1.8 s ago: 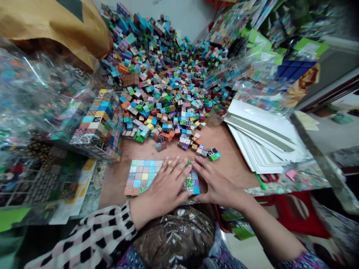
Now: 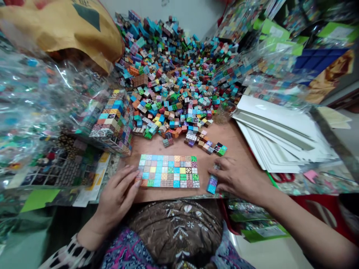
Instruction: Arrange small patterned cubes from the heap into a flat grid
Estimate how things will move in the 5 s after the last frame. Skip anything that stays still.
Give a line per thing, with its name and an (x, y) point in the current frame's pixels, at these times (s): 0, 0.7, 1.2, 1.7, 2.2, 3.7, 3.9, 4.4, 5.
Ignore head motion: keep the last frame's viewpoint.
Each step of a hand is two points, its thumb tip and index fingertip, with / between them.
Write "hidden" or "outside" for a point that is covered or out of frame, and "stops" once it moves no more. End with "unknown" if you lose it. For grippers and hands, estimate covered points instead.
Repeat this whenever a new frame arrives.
left hand: (136, 184)/(140, 172) (143, 182)/(144, 166) (142, 181)/(142, 166) (148, 188)/(143, 168) (147, 185)/(143, 165) (145, 184)/(142, 165) (146, 184)/(143, 165) (146, 185)/(143, 165) (149, 173)/(152, 159)
right hand: (218, 185)/(208, 173) (219, 184)/(210, 170) (217, 184)/(211, 176) (216, 183)/(209, 174) (208, 193)/(195, 187) (203, 165)/(194, 160) (212, 166)/(202, 159) (212, 185)/(203, 177) (214, 174)/(211, 171)

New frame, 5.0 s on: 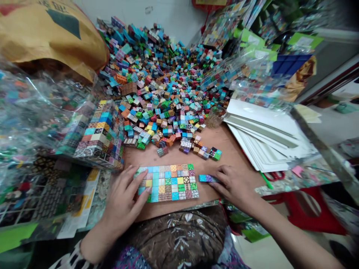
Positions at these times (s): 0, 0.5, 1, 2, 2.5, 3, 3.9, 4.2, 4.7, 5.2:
black and green cube cluster: (215, 153) (215, 153) (218, 155) (222, 158) stops
pale pink cube: hidden hidden hidden (205, 148) (205, 149) (207, 148) (212, 149) (214, 148) (214, 152) (214, 152)
left hand: (146, 189)/(147, 174) (178, 183)/(182, 171) (194, 168)/(193, 163) (203, 158)/(203, 155) (206, 162)/(199, 152) (205, 154)/(202, 154) (207, 147)/(204, 148) (210, 148)/(205, 149) (207, 150)/(204, 151) (207, 150)/(203, 151)
right hand: (212, 182)/(209, 178) (220, 167)/(216, 161) (218, 159)/(214, 151) (220, 162)/(215, 153) (217, 161)/(212, 152) (220, 161)/(213, 154) (218, 163)/(213, 151) (220, 162)/(215, 149) (219, 162)/(214, 150) (216, 161)/(213, 152)

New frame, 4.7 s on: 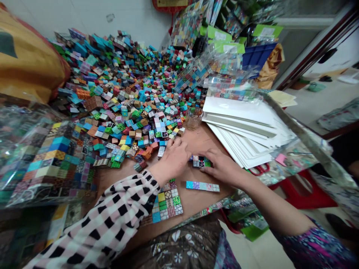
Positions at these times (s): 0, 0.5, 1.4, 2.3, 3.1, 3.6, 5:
black and green cube cluster: (204, 162) (204, 162) (204, 163) (196, 162) (194, 159) hidden (197, 161)
small purple and grey cube piece: (196, 163) (196, 163) (195, 163) (187, 162) (188, 159) (191, 161) (193, 161)
pale pink cube: (196, 158) (196, 158) (195, 158) (188, 157) hidden hidden hidden
brown and yellow lattice cube: hidden hidden hidden hidden (177, 151) (180, 154) (184, 157)
left hand: (188, 158)/(186, 158) (188, 157)/(184, 158) (176, 154)/(177, 154) (176, 155)/(177, 154) (175, 157)/(174, 158) (174, 160)/(179, 156) (181, 160)/(177, 162)
right hand: (203, 168)/(196, 155) (199, 167)/(195, 158) (198, 166)/(194, 157) (190, 167)/(187, 155) (185, 162)/(182, 153) (187, 166)/(184, 154) (188, 164)/(185, 157)

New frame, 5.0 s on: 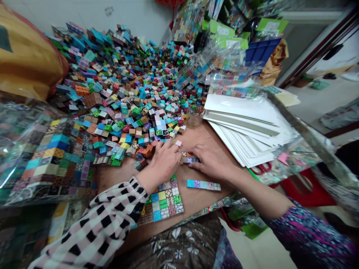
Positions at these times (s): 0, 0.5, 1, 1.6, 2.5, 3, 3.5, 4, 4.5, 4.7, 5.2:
black and green cube cluster: (198, 159) (206, 159) (204, 161) (164, 172) (136, 177) stops
small purple and grey cube piece: (194, 160) (198, 160) (196, 161) (153, 176) hidden hidden hidden hidden hidden hidden hidden
brown and yellow lattice cube: (185, 155) (186, 157) (167, 163) (140, 171) (116, 180) (114, 182) stops
left hand: (182, 159)/(178, 161) (185, 159)/(185, 155) (185, 160)/(185, 157) (140, 179)/(142, 165) (104, 191)/(112, 177) (104, 195)/(110, 179) (109, 204)/(110, 183) (137, 232)/(127, 198) (137, 230)/(126, 199) (135, 229)/(124, 201) (130, 229)/(122, 204)
right hand: (189, 163)/(186, 155) (201, 166)/(197, 154) (195, 165)/(193, 156) (153, 179)/(149, 168) (128, 186)/(128, 176) (127, 187)/(130, 178) (123, 196)/(127, 176) (125, 198)/(125, 180) (153, 166)/(146, 157) (195, 166)/(188, 161) (207, 182)/(199, 174)

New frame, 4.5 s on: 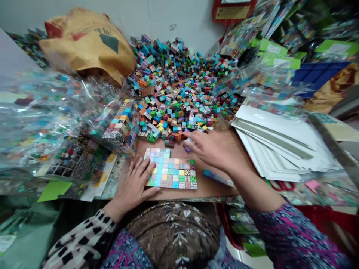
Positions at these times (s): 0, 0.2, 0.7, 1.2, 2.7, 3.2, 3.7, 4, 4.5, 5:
right hand: (184, 142)/(180, 136) (215, 156)/(210, 152) (222, 172)/(216, 166) (225, 172)/(218, 169) unknown

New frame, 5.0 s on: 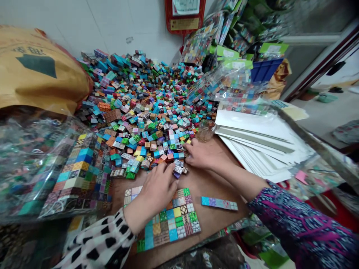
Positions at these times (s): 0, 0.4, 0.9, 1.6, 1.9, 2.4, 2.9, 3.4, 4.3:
blue, purple and grey cube strip: (219, 203) (219, 203) (219, 203) (220, 188) (219, 183) (218, 182) stops
left hand: (173, 180)/(174, 165) (175, 175)/(176, 163) (194, 177)/(197, 171) (206, 179)/(207, 171) (202, 179)/(205, 173) (198, 175)/(205, 173) (203, 177)/(207, 175) (193, 169)/(196, 166) (191, 169)/(187, 167)
right hand: (187, 158)/(185, 152) (191, 161)/(187, 156) (218, 183)/(209, 168) (223, 192)/(221, 189) (220, 186)/(220, 182) (215, 186)/(216, 179) (216, 185)/(219, 181) (208, 187)/(205, 174) (201, 172)/(200, 164)

